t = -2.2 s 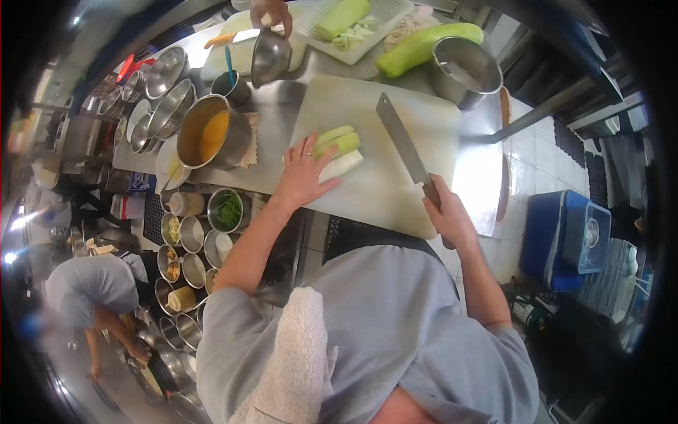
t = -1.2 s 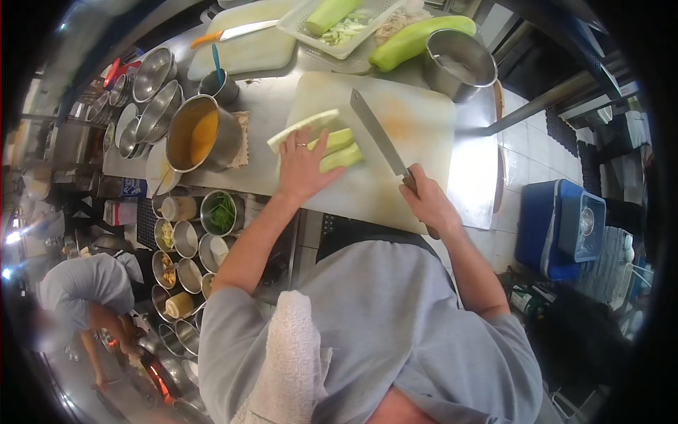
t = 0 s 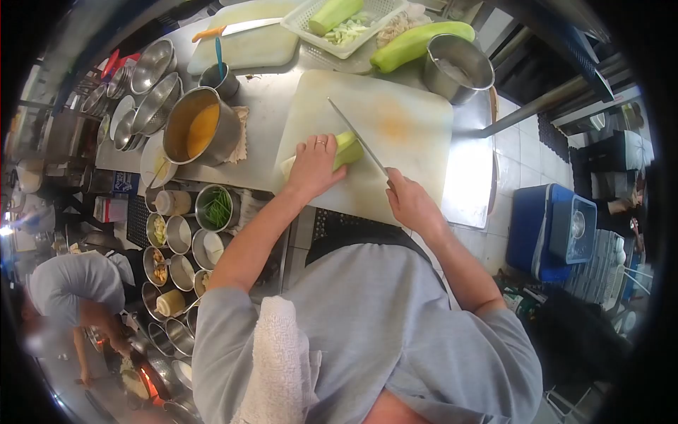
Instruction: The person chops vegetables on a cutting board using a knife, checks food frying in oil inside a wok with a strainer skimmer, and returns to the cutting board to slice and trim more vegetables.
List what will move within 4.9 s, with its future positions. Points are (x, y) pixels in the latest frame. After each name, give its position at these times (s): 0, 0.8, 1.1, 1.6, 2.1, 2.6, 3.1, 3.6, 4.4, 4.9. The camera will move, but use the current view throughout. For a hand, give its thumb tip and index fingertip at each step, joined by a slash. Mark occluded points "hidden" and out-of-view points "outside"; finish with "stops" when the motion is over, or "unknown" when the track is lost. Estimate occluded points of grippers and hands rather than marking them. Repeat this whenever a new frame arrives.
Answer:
cleaver with dark handle: (366, 148) (368, 145) (365, 144) (366, 148) (365, 149) (363, 140) (375, 164) (364, 149) (369, 158) (363, 139)
peeled green gourd strip: (334, 162) (330, 173) stops
left hand: (341, 169)/(331, 140) (340, 164)/(343, 146) (341, 163)/(344, 145) (345, 172)/(342, 143) (345, 170)/(348, 143) (344, 171)/(348, 148) (344, 173)/(351, 148) (343, 171)/(349, 148) stops
right hand: (391, 190)/(391, 175) (390, 193)/(392, 182) (387, 188)/(390, 178) (389, 192)/(392, 182) (388, 192)/(390, 184) (387, 187)/(391, 176) (397, 215)/(405, 209) (390, 197)/(398, 190) (396, 208)/(403, 202) (389, 189)/(395, 180)

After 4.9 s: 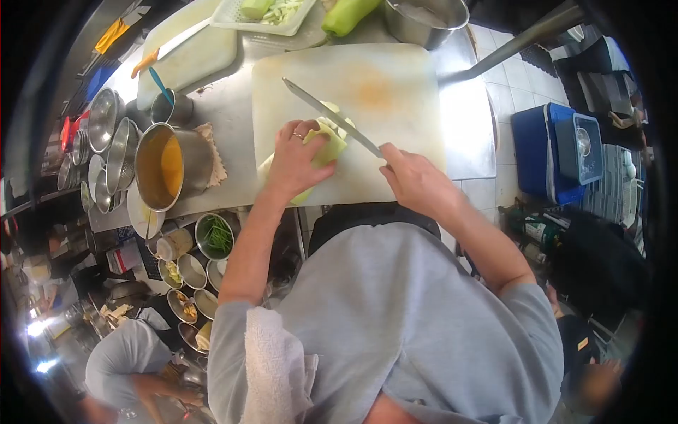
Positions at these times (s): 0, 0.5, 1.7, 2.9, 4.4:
cleaver with dark handle: (340, 123) (333, 134) (334, 147) (324, 144) (372, 164)
peeled green gourd strip: (318, 167) (315, 171) (311, 174) stops
left hand: (328, 162)/(326, 138) (327, 164)/(326, 140) (318, 162)/(316, 147) (317, 162)/(315, 148) (284, 135)/(272, 121)
right hand: (387, 171)/(390, 159) (371, 177)/(375, 168) (377, 191)/(382, 180) (360, 186)/(365, 175) (404, 208)/(409, 198)

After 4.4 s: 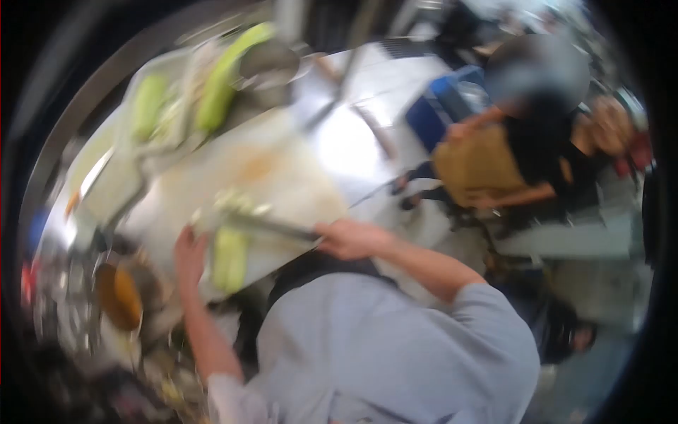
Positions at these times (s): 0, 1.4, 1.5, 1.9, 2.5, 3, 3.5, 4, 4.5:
cleaver with dark handle: (278, 227) (285, 199) (288, 198) (290, 201) (291, 204) (277, 191) (270, 186) (297, 204) (287, 212)
peeled green gourd strip: hidden hidden hidden hidden hidden (211, 235) (205, 233) (241, 235) (267, 232)
left hand: (203, 235)/(191, 227) (224, 208)/(224, 201) (228, 206)/(227, 198) (226, 207)/(230, 201) (222, 206)/(223, 199) (211, 251)/(204, 241) (205, 242)/(196, 226) (246, 246)/(232, 231) (272, 231)/(268, 222)
right hand: (321, 248)/(323, 237) (325, 225)/(319, 214) (325, 223)/(323, 211) (325, 228)/(324, 216) (329, 226)/(327, 216) (328, 217)/(331, 206) (316, 211)/(321, 200) (339, 224)/(348, 217) (340, 224)/(327, 212)

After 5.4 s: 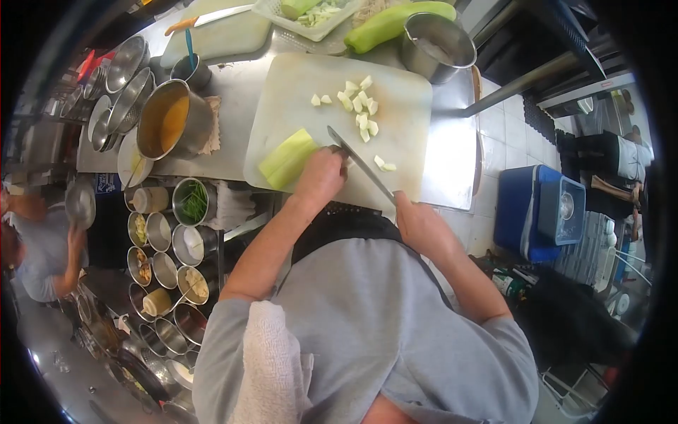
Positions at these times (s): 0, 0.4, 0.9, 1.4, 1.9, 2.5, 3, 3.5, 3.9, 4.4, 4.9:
cleaver with dark handle: (367, 170) (362, 162) (372, 151) (387, 163) (390, 166) (396, 165) (402, 164) (392, 162) (393, 160) (407, 151) (381, 165)
peeled green gourd strip: (338, 164) (331, 168) (345, 158) (338, 166) (343, 153) (341, 146) (340, 140) (342, 148) (349, 153) (346, 154) (336, 161)
peeled green gourd strip: (293, 165) (293, 165) (293, 165) (296, 162) (323, 157) (324, 144) (324, 135) (328, 144) (329, 150) (317, 156) (322, 152)
left hand: (341, 172)/(341, 161) (338, 175)/(340, 165) (349, 158)/(352, 147) (313, 180)/(297, 156) (336, 174)/(340, 146) (330, 169)/(334, 141) (329, 156)/(332, 132) (328, 158)/(326, 133) (335, 164)/(339, 145) (357, 149)/(362, 130) (330, 170)/(331, 156)
right hand: (401, 211)/(402, 203) (395, 196)/(396, 187) (404, 196)/(406, 185) (415, 208)/(416, 198) (415, 206)/(416, 196) (413, 213)/(409, 187) (413, 213)/(412, 197) (414, 204)/(418, 197) (412, 201)/(415, 194) (422, 199)/(428, 194) (407, 209)/(411, 199)

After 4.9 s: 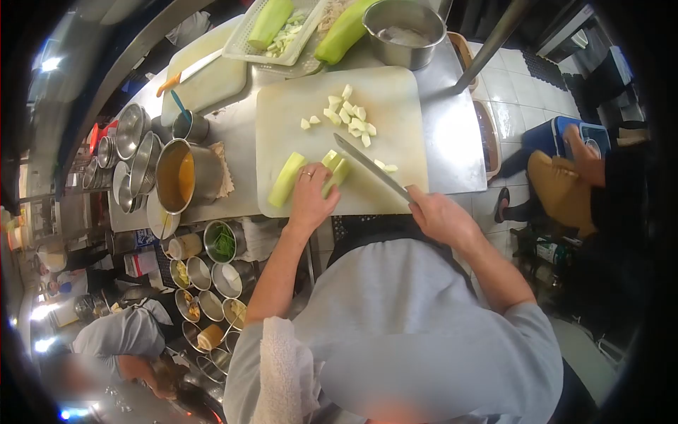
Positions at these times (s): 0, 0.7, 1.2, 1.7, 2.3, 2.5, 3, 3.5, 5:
cleaver with dark handle: (377, 171) (383, 158) (353, 165) (345, 160) (343, 169) (343, 162) (362, 163) (389, 176) (370, 168)
peeled green gourd strip: (322, 172) (323, 170) (321, 175) hidden hidden hidden hidden (313, 185) (324, 175)
left hand: (332, 188)/(329, 175) (335, 180)/(335, 173) (331, 176)/(333, 164) (331, 176)/(331, 166) (332, 177)/(331, 170) (331, 176)/(331, 169) (322, 156)/(322, 145) (328, 160)/(330, 149) (340, 168)/(341, 165)
right hand: (413, 208)/(415, 197) (417, 194)/(417, 183) (401, 204)/(397, 192) (388, 196)/(386, 186) (388, 200)/(386, 191) (390, 194)/(388, 185) (400, 199)/(400, 188) (428, 210)/(430, 201) (409, 194)/(411, 186)

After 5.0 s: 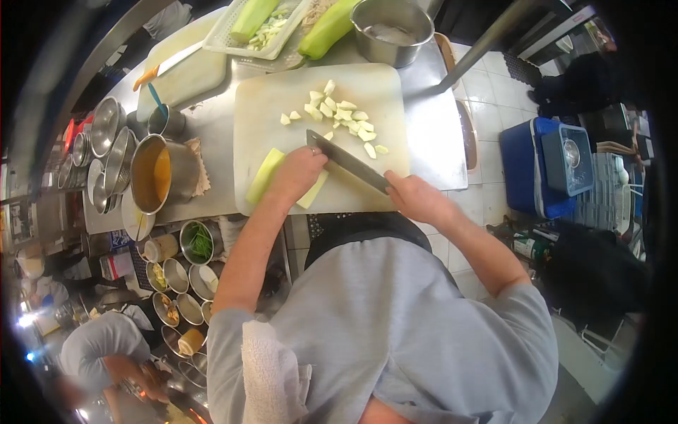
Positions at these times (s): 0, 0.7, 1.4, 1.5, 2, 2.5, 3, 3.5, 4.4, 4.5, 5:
cleaver with dark handle: (353, 165) (381, 157) (364, 169) (364, 167) (376, 187) (372, 161) (359, 165) (355, 166) (357, 159) (352, 156) (355, 164)
peeled green gourd strip: (312, 190) (312, 183) (310, 178) (316, 175) (300, 177) (331, 163) (331, 163) (329, 164) (329, 162) (325, 161) (322, 158)
peeled green gourd strip: (304, 173) (296, 173) (300, 165) (304, 162) (283, 177) (278, 184) stops
left hand: (321, 165)/(322, 162) (308, 197)/(301, 180) (303, 189)/(298, 178) (310, 186)/(307, 173) (296, 190)/(292, 178) (334, 172)/(332, 157) (333, 169)/(334, 154) (329, 170)/(327, 156) (332, 172)/(332, 156) (328, 166)/(328, 153) (325, 162)/(324, 155)
right hand: (392, 191)/(394, 184) (408, 189)/(409, 183) (401, 200)/(406, 195) (400, 196)/(405, 191) (416, 215)/(421, 209) (408, 201)/(408, 190) (399, 206)/(397, 196) (395, 204)/(393, 196) (393, 190)/(394, 183) (392, 191)/(392, 182) (394, 202)/(395, 193)

